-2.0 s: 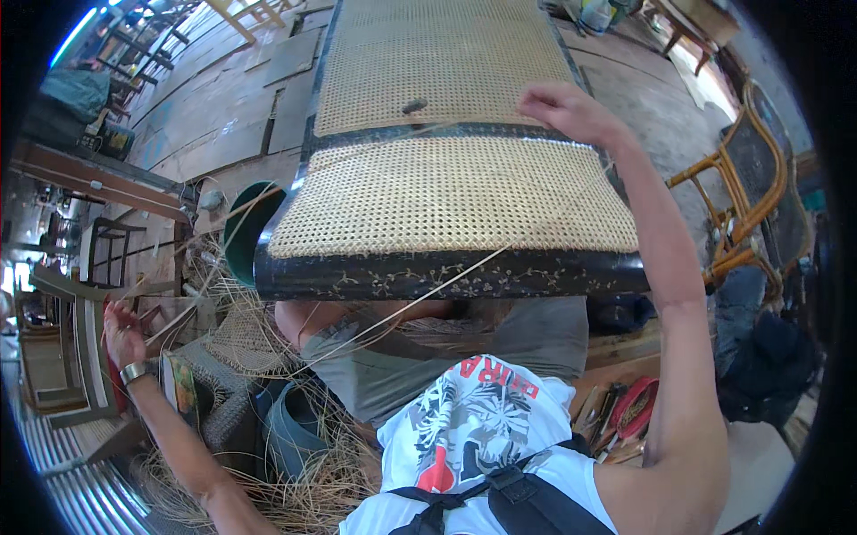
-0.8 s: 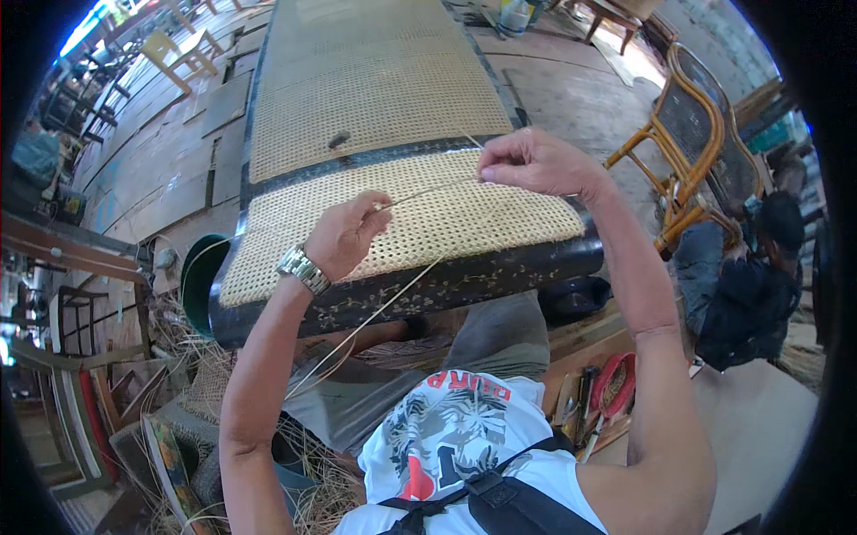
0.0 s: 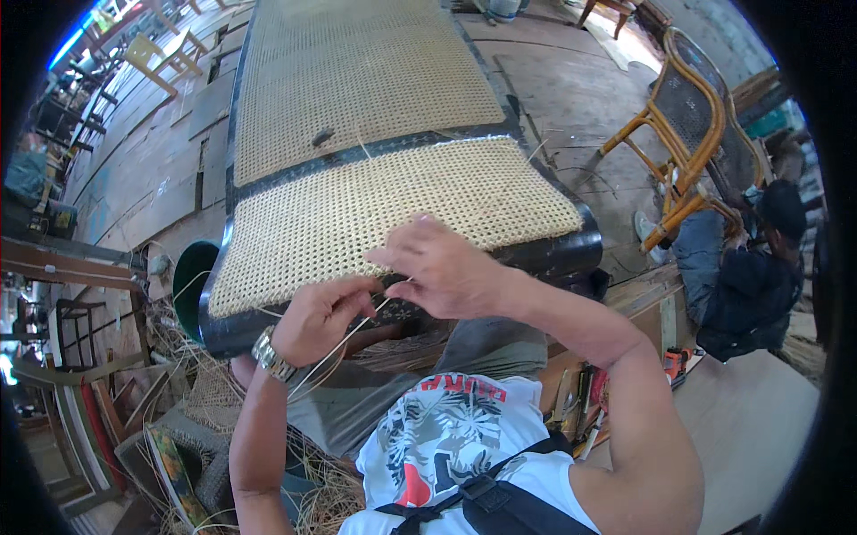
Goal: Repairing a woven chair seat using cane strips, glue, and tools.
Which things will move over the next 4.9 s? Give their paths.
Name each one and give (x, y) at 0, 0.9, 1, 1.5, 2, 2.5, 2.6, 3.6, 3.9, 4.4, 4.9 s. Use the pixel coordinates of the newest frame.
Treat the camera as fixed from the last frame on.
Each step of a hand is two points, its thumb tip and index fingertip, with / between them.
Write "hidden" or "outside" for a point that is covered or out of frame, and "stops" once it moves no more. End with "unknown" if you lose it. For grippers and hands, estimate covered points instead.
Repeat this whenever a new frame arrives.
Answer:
long cane strip: (351, 334) (279, 239) (373, 179) (382, 186) (407, 170) (396, 163) (396, 164) (388, 160) (386, 157) (375, 153) (352, 161)
white-handled knife: hidden (603, 425) (603, 425) (603, 425) (603, 425) (585, 436) (583, 434) (576, 432) (590, 428) (606, 415) (606, 415)
yellow and black utility cutter: hidden (576, 446) (576, 446) (576, 446) (576, 446) (576, 446) (576, 446) (594, 435) (582, 444) (576, 446) (588, 443)
left hand: (361, 299)/(373, 285) (159, 320)/(160, 312) (158, 311)/(161, 304) (275, 247)/(279, 247) (323, 232)/(322, 234) (316, 216)/(316, 220) (315, 220)/(316, 223) (304, 223)/(305, 225) (302, 221)/(303, 224) (298, 221)/(298, 225) (279, 228)/(279, 232)
right hand: (396, 290)/(378, 261) (603, 123)/(605, 120) (620, 117)/(623, 114) (676, 219)/(685, 217) (576, 433)/(578, 435) (570, 450)/(577, 450) (567, 449)/(578, 447) (552, 450)/(565, 445) (566, 444)/(575, 441) (558, 455)/(561, 459) (624, 388)/(631, 390)

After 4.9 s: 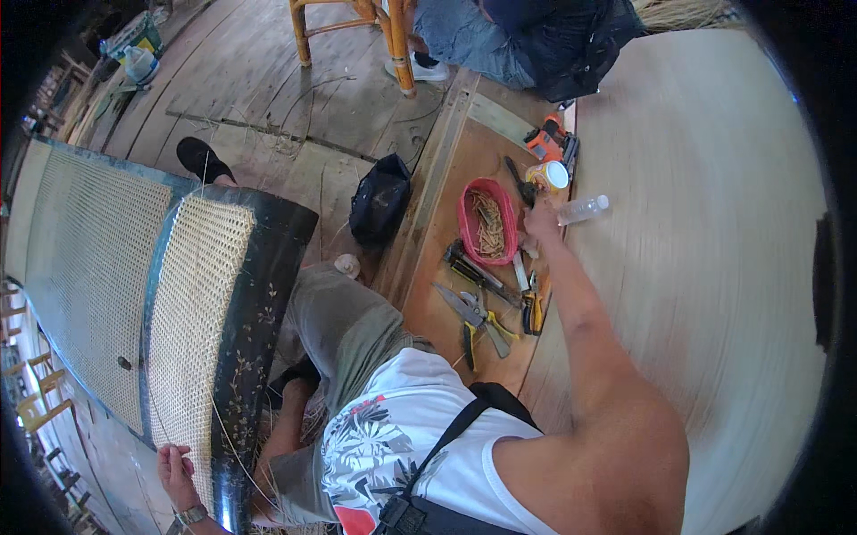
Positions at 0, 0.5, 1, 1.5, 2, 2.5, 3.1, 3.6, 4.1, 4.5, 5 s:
long cane strip: (146, 361) (151, 372) (146, 334) (168, 335) (165, 327) (189, 312) (195, 307) (209, 304) (212, 323) (201, 332) (193, 329)
black spokeshave: (524, 187) (535, 181) (364, 158) (234, 357) (231, 358) (237, 360) (241, 359) (250, 369) (251, 366) (261, 342) (273, 304)
left hand: (171, 447)/(175, 447) (181, 453)/(185, 452) (157, 426)/(159, 416) (189, 388)/(165, 366) (188, 379)/(174, 359) (201, 370)/(211, 366) (189, 372)/(206, 352) (215, 367)/(220, 348) (226, 366)/(230, 350) (216, 387)/(214, 367) (196, 375)/(206, 373)
right hand: (526, 208)/(536, 200) (538, 196)/(541, 198) (377, 179)/(374, 172) (238, 344)/(262, 357) (237, 373)/(255, 367) (244, 350)/(267, 357) (245, 365)/(266, 366) (259, 382)/(272, 369) (262, 382)/(273, 369) (274, 339)/(281, 353) (293, 298)/(304, 297)

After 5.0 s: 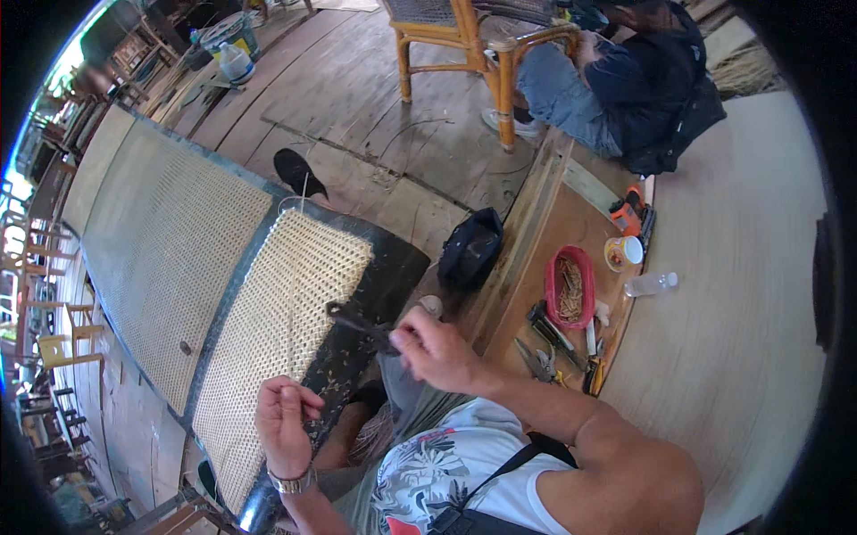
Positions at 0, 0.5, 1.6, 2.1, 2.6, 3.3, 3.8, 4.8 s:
long cane strip: (291, 341) (301, 360) (282, 341) (295, 333) (321, 312) (299, 326) (248, 368) (313, 408)
black spokeshave: (380, 336) (367, 350) (332, 396) (344, 389) (368, 356) (354, 369) (339, 358) (300, 401)
small metal blade: hidden hidden hidden (602, 256) (400, 338) (356, 360) (340, 353) (299, 395)
left hand: (284, 384)/(294, 383) (310, 384)/(318, 384) (285, 380)/(298, 384) (300, 375)/(314, 379) (334, 347)/(350, 361) (317, 354)/(331, 364) (271, 392)/(281, 382) (316, 424)/(333, 426)
right hand: (397, 333)/(405, 334) (387, 353)/(393, 357) (573, 277)/(576, 279) (605, 253)/(604, 246) (401, 335)/(394, 331) (362, 356)/(368, 365) (354, 347)/(366, 350) (307, 391)/(316, 393)

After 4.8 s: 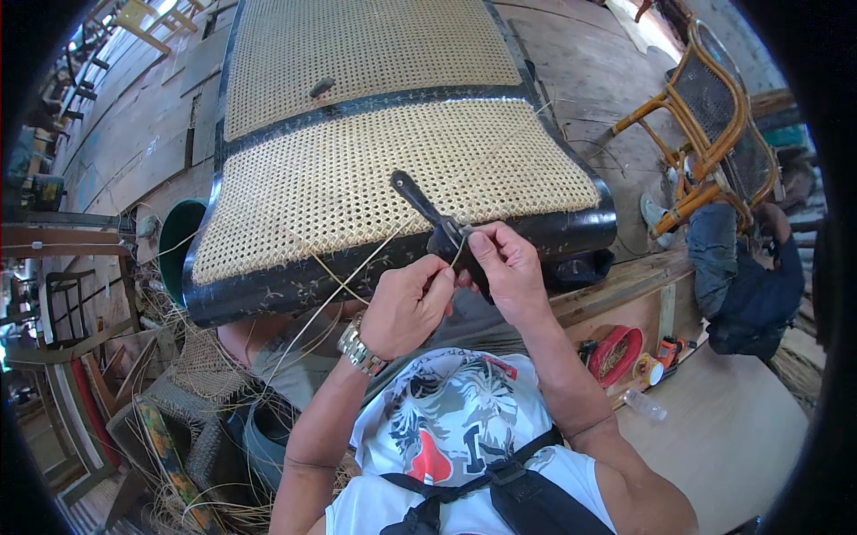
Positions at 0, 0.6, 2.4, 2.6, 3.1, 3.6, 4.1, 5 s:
long cane strip: (457, 254) (447, 268) (420, 270) (410, 277) (447, 261) (460, 244) (377, 213) (348, 203)
black spokeshave: (446, 237) (436, 256) (439, 204) (440, 190) (545, 105) (652, 108) (572, 130) (526, 124)
small metal blade: (453, 231) (442, 252) (447, 198) (448, 183) hidden hidden hidden hidden
left hand: (451, 270)/(451, 286) (439, 288)/(439, 304) (385, 335)/(371, 359) (363, 371)/(346, 395) (328, 419)/(306, 444) (219, 420)/(217, 413) (212, 266)/(215, 258) (164, 301)/(166, 307)
right hand: (474, 236)/(468, 244) (461, 250)/(450, 259) (465, 194)/(467, 218) (464, 176)/(468, 199) (566, 102)/(564, 118) (664, 106)/(659, 113) (598, 120)/(584, 132) (541, 109)/(540, 125)

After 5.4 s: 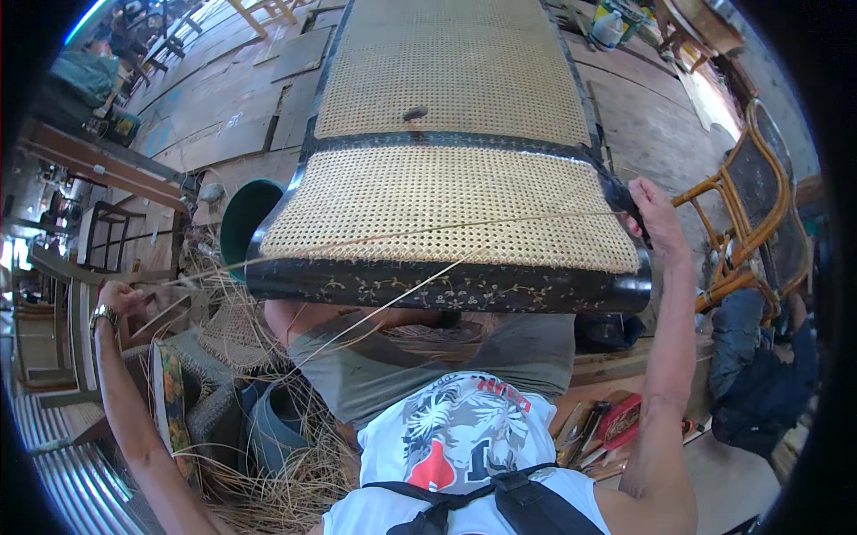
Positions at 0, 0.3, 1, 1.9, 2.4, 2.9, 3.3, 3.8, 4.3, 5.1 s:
long cane strip: (388, 235) (353, 196) (473, 277) (402, 271) (376, 289) (342, 290) (317, 315) (309, 320) (307, 316) (288, 309)
black spokeshave: (617, 197) (618, 206) (524, 212) (430, 288) (368, 282) (331, 299) (311, 303) (300, 317) (296, 324) (281, 324)
small metal blade: hidden hidden hidden hidden hidden (334, 298) (316, 304) (304, 321) (300, 329) (285, 320)
left hand: (138, 294)/(133, 301) (108, 245)/(93, 242) (446, 315)/(452, 303) (388, 295)/(404, 307) (368, 312)/(384, 324) (332, 318)/(344, 325) (306, 332)/(321, 333) (303, 339)/(316, 343) (302, 339)/(315, 346) (289, 336)/(300, 344)
right hand: (631, 183)/(628, 197) (635, 193)/(628, 206) (543, 206)/(521, 210) (452, 285)/(454, 290) (385, 284)/(392, 293) (338, 307)/(346, 301) (319, 301)/(325, 309) (305, 316)/(318, 323) (302, 327)/(314, 331) (288, 317)/(302, 325)

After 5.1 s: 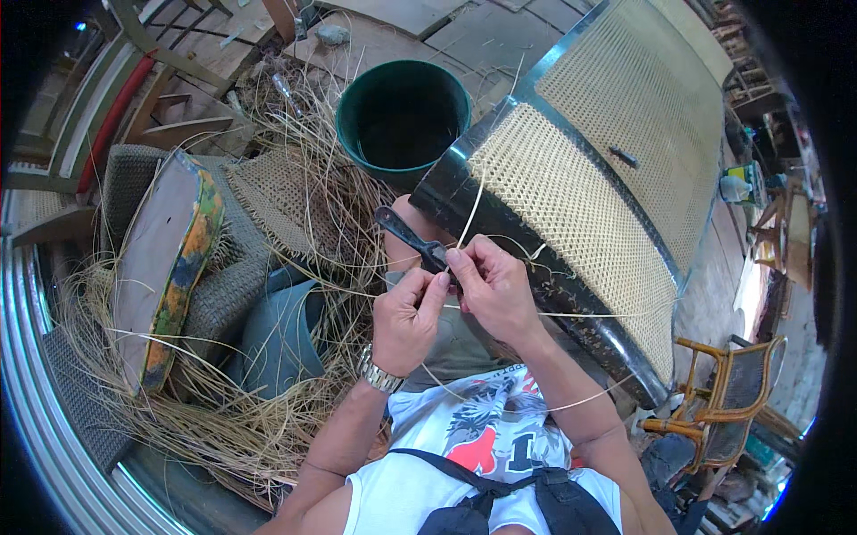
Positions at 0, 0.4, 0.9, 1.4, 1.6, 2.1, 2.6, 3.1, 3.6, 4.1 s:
long cane strip: (458, 247) (461, 274) (488, 270) (482, 264) (474, 252) (416, 259) (388, 290) (437, 272) (498, 194) (471, 195)
black spokeshave: (433, 254) (466, 229) (570, 158) (550, 176) (479, 212) (406, 242) (391, 246) (552, 117) (521, 146) (473, 165)
small metal blade: (441, 254) (473, 228) hidden hidden hidden hidden hidden hidden hidden (478, 165)
left hand: (445, 278)/(444, 291) (441, 314)/(437, 323) (390, 374)/(386, 384) (361, 380)/(331, 314) (411, 266)/(410, 240) (405, 291)/(406, 303) (375, 337)/(382, 351) (342, 407)/(346, 399) (493, 185)/(478, 165) (465, 213)/(459, 216)
right hand: (452, 256)/(458, 272) (486, 231)/(491, 247) (587, 154)/(587, 172) (568, 176)/(568, 197) (498, 215)/(502, 232) (426, 237)/(433, 251) (409, 231)/(418, 250) (571, 106)/(571, 124) (541, 139)/(546, 162) (490, 167)/(493, 185)

